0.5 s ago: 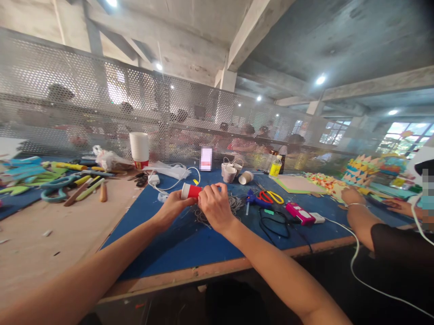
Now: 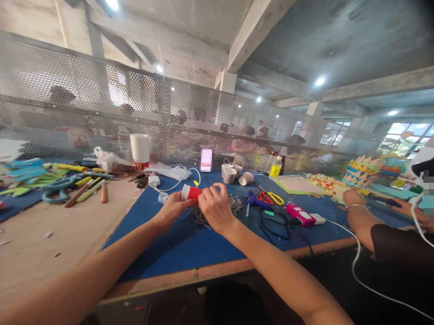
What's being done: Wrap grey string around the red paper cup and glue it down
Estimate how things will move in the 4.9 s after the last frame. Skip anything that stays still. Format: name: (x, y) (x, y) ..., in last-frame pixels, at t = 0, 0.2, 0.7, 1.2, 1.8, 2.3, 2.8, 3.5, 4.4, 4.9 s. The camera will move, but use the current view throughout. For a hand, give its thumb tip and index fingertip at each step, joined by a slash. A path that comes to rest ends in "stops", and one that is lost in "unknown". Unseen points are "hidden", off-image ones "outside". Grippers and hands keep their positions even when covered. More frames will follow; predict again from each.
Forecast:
blue hot glue gun: (254, 200) (254, 200) (254, 200) (254, 200) (254, 200) (254, 200) (254, 200) (254, 200) (254, 198) (258, 179)
right hand: (203, 197)/(202, 202) (203, 195)/(203, 200) (203, 196)/(203, 200) (202, 196)/(202, 200) (208, 193)/(207, 194) (237, 188)/(235, 189) (265, 189)/(264, 190) (267, 191)/(266, 192) (257, 204)/(257, 197) (254, 184)/(256, 179)

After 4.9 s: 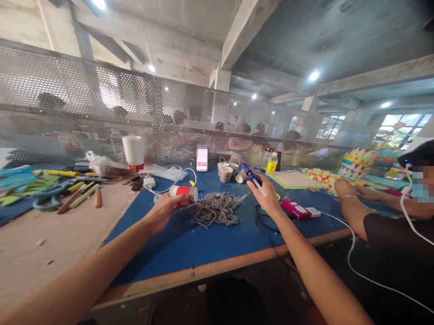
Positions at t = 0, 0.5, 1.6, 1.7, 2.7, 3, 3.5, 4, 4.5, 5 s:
blue hot glue gun: (252, 176) (216, 177) (207, 191) (207, 192) (204, 196) stops
right hand: (249, 181)/(251, 176) (212, 183)/(213, 184) (204, 198)/(208, 200) (203, 199)/(208, 201) (200, 203)/(209, 203) stops

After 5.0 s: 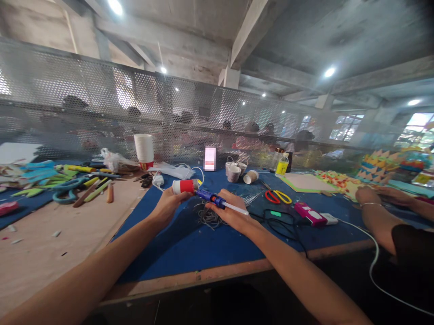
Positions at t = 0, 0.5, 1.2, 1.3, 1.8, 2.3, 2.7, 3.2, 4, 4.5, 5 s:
red and white paper cup: (186, 186) (186, 187) (188, 187) (188, 187) (188, 187) (189, 188) (188, 189) (189, 189) (190, 189) (190, 188) (195, 193)
blue hot glue gun: (212, 197) (212, 197) (214, 195) (214, 195) (214, 196) (221, 184) (257, 191) (264, 195) (264, 198) stops
left hand: (192, 194)/(190, 189) (193, 194)/(191, 189) (194, 196)/(192, 189) (194, 196)/(192, 189) (196, 195)/(193, 188) (196, 194)/(193, 189) (195, 195)/(193, 189) (195, 197)/(194, 189) (196, 195)/(194, 188) (195, 193)/(195, 187) (201, 199)/(200, 193)
right hand: (207, 205)/(217, 206) (207, 205)/(217, 205) (209, 203)/(219, 204) (209, 203)/(219, 204) (209, 202)/(215, 201) (224, 196)/(226, 184) (261, 199)/(263, 192) (268, 204)/(272, 198) (270, 202)/(273, 198) (199, 204)/(206, 191) (207, 191)/(208, 193)

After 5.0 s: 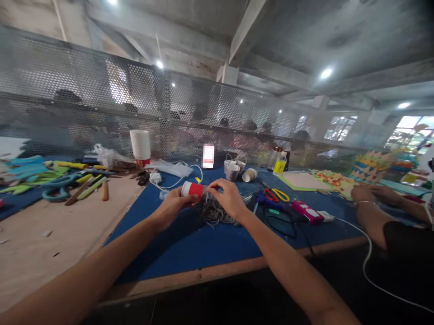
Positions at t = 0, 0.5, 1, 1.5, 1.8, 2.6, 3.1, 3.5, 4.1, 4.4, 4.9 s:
left hand: (201, 197)/(199, 191) (202, 199)/(200, 194) (202, 200)/(199, 195) (203, 201)/(200, 196) (203, 202)/(200, 197) (202, 203)/(200, 198) (203, 203)/(199, 199) (202, 203)/(200, 199) (203, 203)/(200, 199) (204, 203)/(200, 200) (201, 200)/(201, 193)
right hand: (207, 189)/(208, 191) (207, 187)/(208, 189) (208, 187)/(209, 190) (209, 188)/(210, 191) (210, 189)/(211, 191) (210, 189)/(211, 192) (210, 190)/(211, 192) (209, 190)/(212, 193) (210, 191)/(212, 194) (209, 191)/(211, 194) (215, 182)/(214, 184)

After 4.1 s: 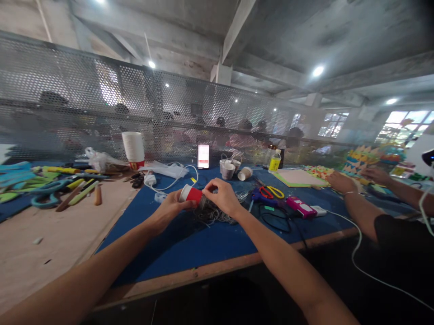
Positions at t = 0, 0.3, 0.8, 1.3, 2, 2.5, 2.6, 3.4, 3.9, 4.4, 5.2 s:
red and white paper cup: (193, 195) (194, 195) (192, 191) (188, 190) (188, 189) (184, 186) stops
blue hot glue gun: (258, 197) (258, 197) (258, 197) (258, 197) (258, 197) (258, 197) (258, 197) (257, 195) (258, 180) (214, 172) (216, 182)
left hand: (199, 203)/(195, 199) (199, 203)/(195, 200) (196, 200)/(196, 193) (189, 191)/(192, 187) (189, 189)/(189, 186) (187, 189)/(185, 185) (187, 190)/(185, 185) (188, 191)/(185, 187) (186, 188)/(184, 185) stops
right hand: (205, 191)/(207, 194) (204, 191)/(206, 194) (210, 181)/(209, 184) (198, 196)/(201, 183) (204, 195)/(202, 185) (219, 194)/(220, 196) (236, 187)/(235, 189) (262, 200)/(266, 194) (259, 186)/(261, 182) (210, 180)/(209, 181) (211, 187)/(211, 192)

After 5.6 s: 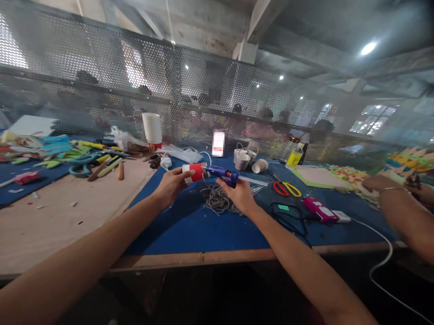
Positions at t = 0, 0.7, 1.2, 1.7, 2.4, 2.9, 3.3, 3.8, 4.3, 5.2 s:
blue hot glue gun: (224, 174) (224, 177) (223, 176) (223, 175) (223, 175) (223, 176) (222, 177) (221, 177) (221, 177) (236, 165)
right hand: (218, 180)/(221, 181) (218, 182)/(224, 181) (218, 182)/(226, 181) (218, 182)/(226, 180) (219, 182)/(226, 180) (219, 183)/(226, 181) (219, 183)/(225, 181) (219, 183)/(225, 181) (219, 183)/(226, 182) (233, 172)/(232, 173)

